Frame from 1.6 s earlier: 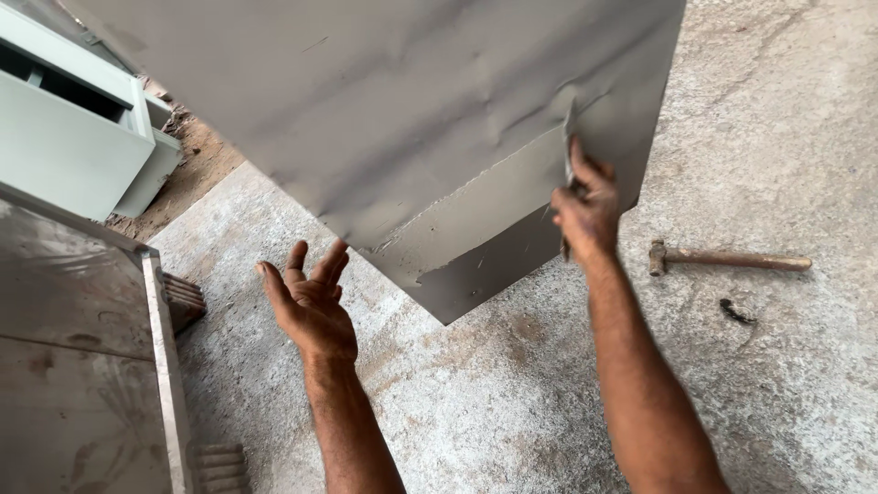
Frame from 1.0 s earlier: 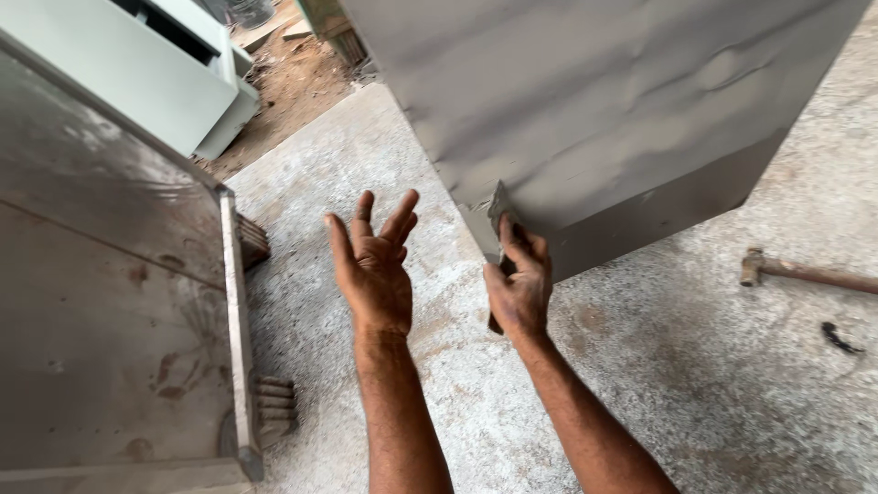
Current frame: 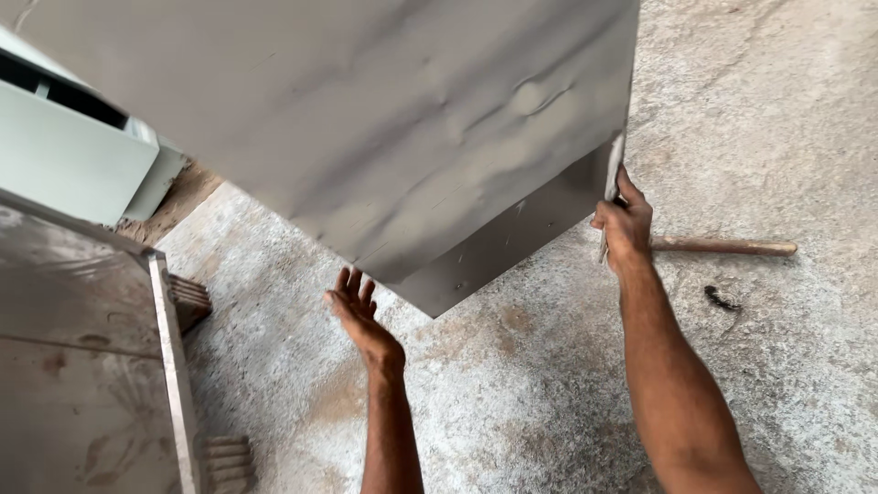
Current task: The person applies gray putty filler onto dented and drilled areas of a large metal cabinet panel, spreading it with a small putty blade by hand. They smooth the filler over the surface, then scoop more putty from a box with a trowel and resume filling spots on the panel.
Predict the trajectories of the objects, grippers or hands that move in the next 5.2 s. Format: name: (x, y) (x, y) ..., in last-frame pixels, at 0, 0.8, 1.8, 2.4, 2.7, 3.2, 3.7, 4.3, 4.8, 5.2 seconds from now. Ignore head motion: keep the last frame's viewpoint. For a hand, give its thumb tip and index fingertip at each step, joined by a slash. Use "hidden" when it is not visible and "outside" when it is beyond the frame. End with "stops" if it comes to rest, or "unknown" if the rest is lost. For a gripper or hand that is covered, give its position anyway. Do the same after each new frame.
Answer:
wide T-shaped putty knife: (612, 185) (537, 226) (395, 322) (624, 198) (616, 167) (452, 287) (419, 360) (618, 238) (603, 208) (542, 258)
left hand: (329, 298)/(341, 270) (328, 311)/(346, 290) (239, 380)/(276, 332) (322, 315)/(339, 284) (319, 315)/(333, 289) (304, 320)/(329, 294) (286, 342)/(310, 310) (359, 323)/(359, 313) (400, 341)/(402, 328) (433, 325)/(447, 308)
right hand: (596, 212)/(614, 163) (521, 234)/(528, 222) (358, 328)/(391, 296) (600, 216)/(632, 180) (600, 189)/(612, 148) (445, 306)/(450, 270) (423, 372)/(415, 336) (596, 246)/(635, 219) (565, 217)/(612, 185) (515, 275)/(542, 233)

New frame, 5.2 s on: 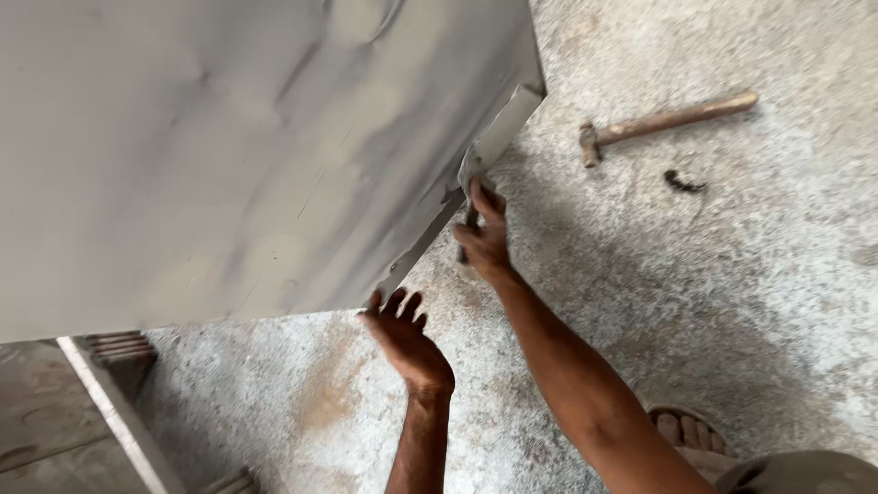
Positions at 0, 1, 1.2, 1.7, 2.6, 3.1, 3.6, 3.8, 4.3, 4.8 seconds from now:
wide T-shaped putty knife: (469, 192) (527, 100) (529, 107) (447, 200) (392, 278) (355, 327) (525, 194) (561, 96) (480, 166) (407, 257)
left hand: (361, 322)/(381, 285) (392, 300)/(422, 274) (389, 303)/(419, 277) (372, 317)/(406, 284) (274, 395)/(325, 342) (216, 479)/(273, 402) (274, 361)/(280, 328) (283, 343)/(277, 328) (276, 352)/(275, 325) (236, 406)/(244, 361)
right hand: (445, 220)/(461, 163) (509, 123)/(526, 71) (501, 131)/(520, 75) (425, 226)/(446, 169) (363, 300)/(397, 245) (321, 340)/(360, 291) (498, 211)/(527, 166) (538, 135)/(565, 69) (466, 196)/(470, 126) (402, 285)/(399, 222)

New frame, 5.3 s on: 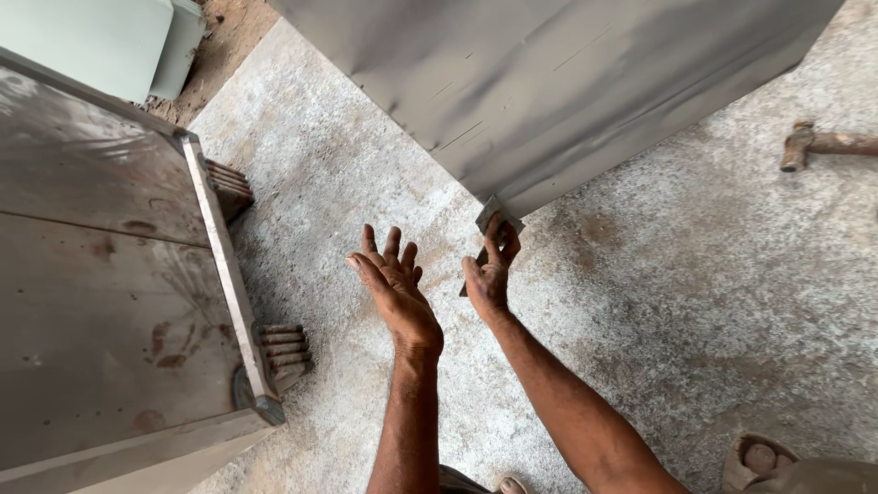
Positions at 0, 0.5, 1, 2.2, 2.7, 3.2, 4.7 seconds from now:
wide T-shaped putty knife: (492, 231) (622, 249) (818, 125) hidden hidden hidden hidden
left hand: (354, 262)/(365, 227) (393, 233)/(406, 212) (411, 219)/(405, 202) unknown
right hand: (463, 251)/(494, 193) (600, 246)/(618, 221) (821, 113)/(808, 115) unknown

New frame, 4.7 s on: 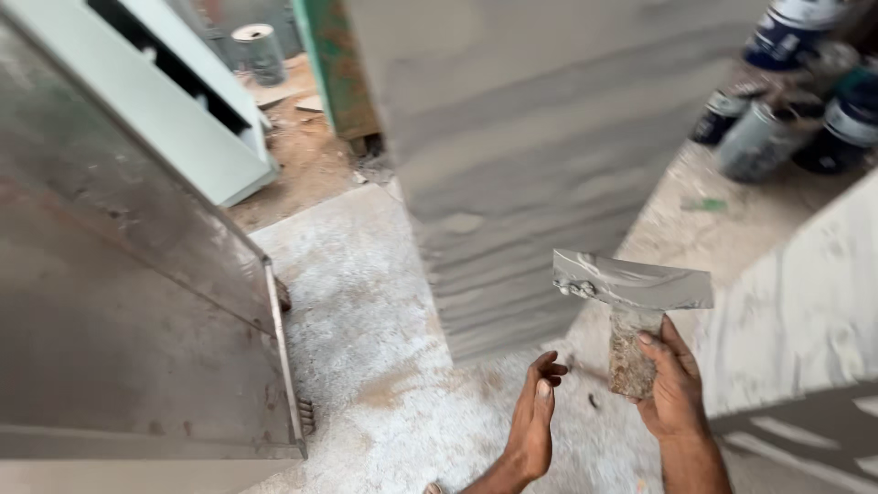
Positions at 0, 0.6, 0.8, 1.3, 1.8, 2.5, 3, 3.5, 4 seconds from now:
wide T-shaped putty knife: (634, 305) outside outside outside outside hidden hidden hidden hidden
left hand: (546, 379)/(553, 353) outside outside outside outside unknown
right hand: (646, 337)/(641, 303) outside outside outside outside unknown

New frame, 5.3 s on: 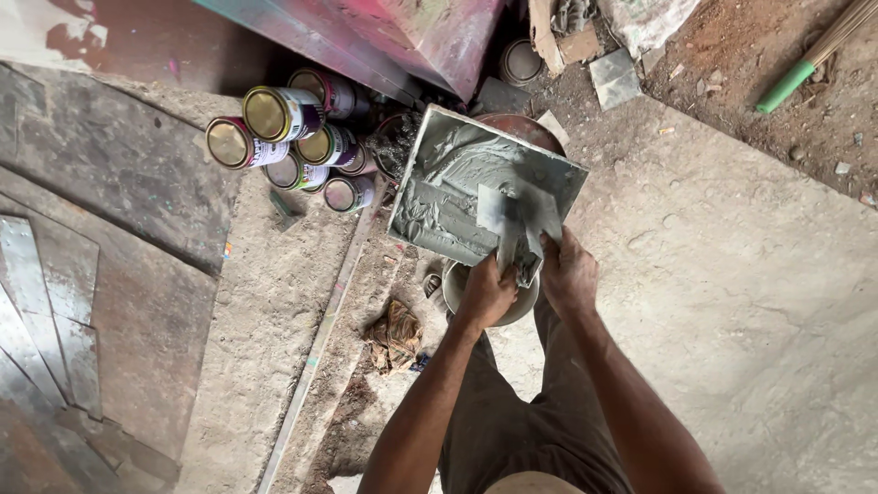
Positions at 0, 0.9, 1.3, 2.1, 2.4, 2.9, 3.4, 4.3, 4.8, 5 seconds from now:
wide T-shaped putty knife: (513, 222) (516, 225) (526, 214) (521, 217) (532, 214) (511, 211) (517, 218) (466, 266) (554, 272) (555, 247)
flat rectangular metal scraper blade: (543, 220) (564, 230) (555, 244) (564, 203) (615, 213) (538, 241) (548, 224) (565, 186) (556, 171) (556, 171)
left hand: (518, 265)/(514, 259) (531, 268)/(532, 272) (543, 261)/(545, 268) (538, 251)/(540, 252) (527, 250)/(497, 212) (524, 252)/(474, 219) (536, 264)/(498, 216) (492, 270)/(487, 257) (555, 302)/(551, 348) (492, 295)/(517, 316)
right hand: (543, 227)/(549, 228) (570, 222)/(563, 219) (581, 240)/(571, 241) (565, 208)/(565, 213) (613, 212)/(616, 207) (540, 274)/(544, 242) (570, 239)/(551, 229) (571, 184)/(613, 157) (558, 298)/(537, 287) (538, 283)/(539, 261)

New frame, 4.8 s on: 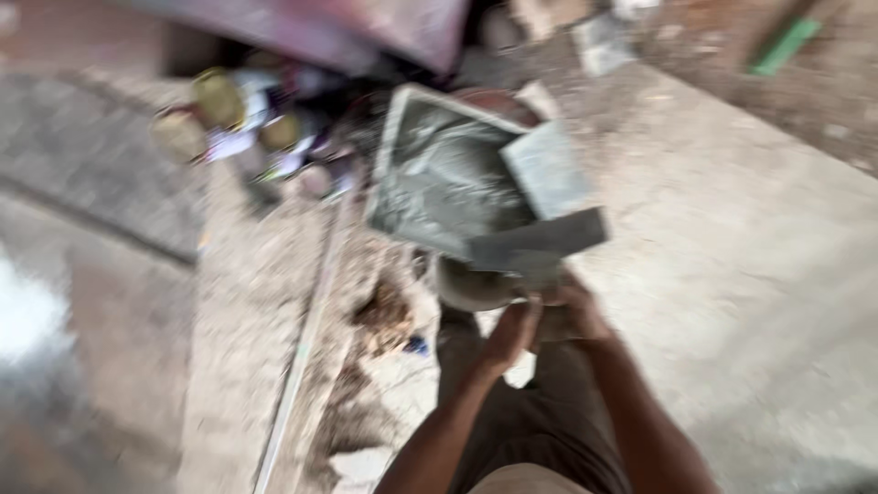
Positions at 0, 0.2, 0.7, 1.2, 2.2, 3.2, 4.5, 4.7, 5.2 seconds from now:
wide T-shaped putty knife: (540, 254) (540, 231) (402, 208) (420, 209) (450, 202) (456, 199) (457, 211) (478, 190) (437, 211)
left hand: (542, 285)/(539, 331) (477, 281)/(504, 300) (317, 243)/(351, 226) (303, 232)/(344, 215) (330, 230)/(370, 218) (326, 226)/(376, 212) (326, 263)/(367, 239) (343, 312)/(380, 276) (407, 338)/(433, 300)
right hand: (545, 282)/(523, 270) (523, 270)/(524, 248) (399, 214)/(406, 216) (387, 211)/(406, 199) (454, 214)/(454, 193) (435, 198)/(440, 201) (440, 209)/(433, 215) (452, 187)/(459, 179) (406, 210)/(414, 208)

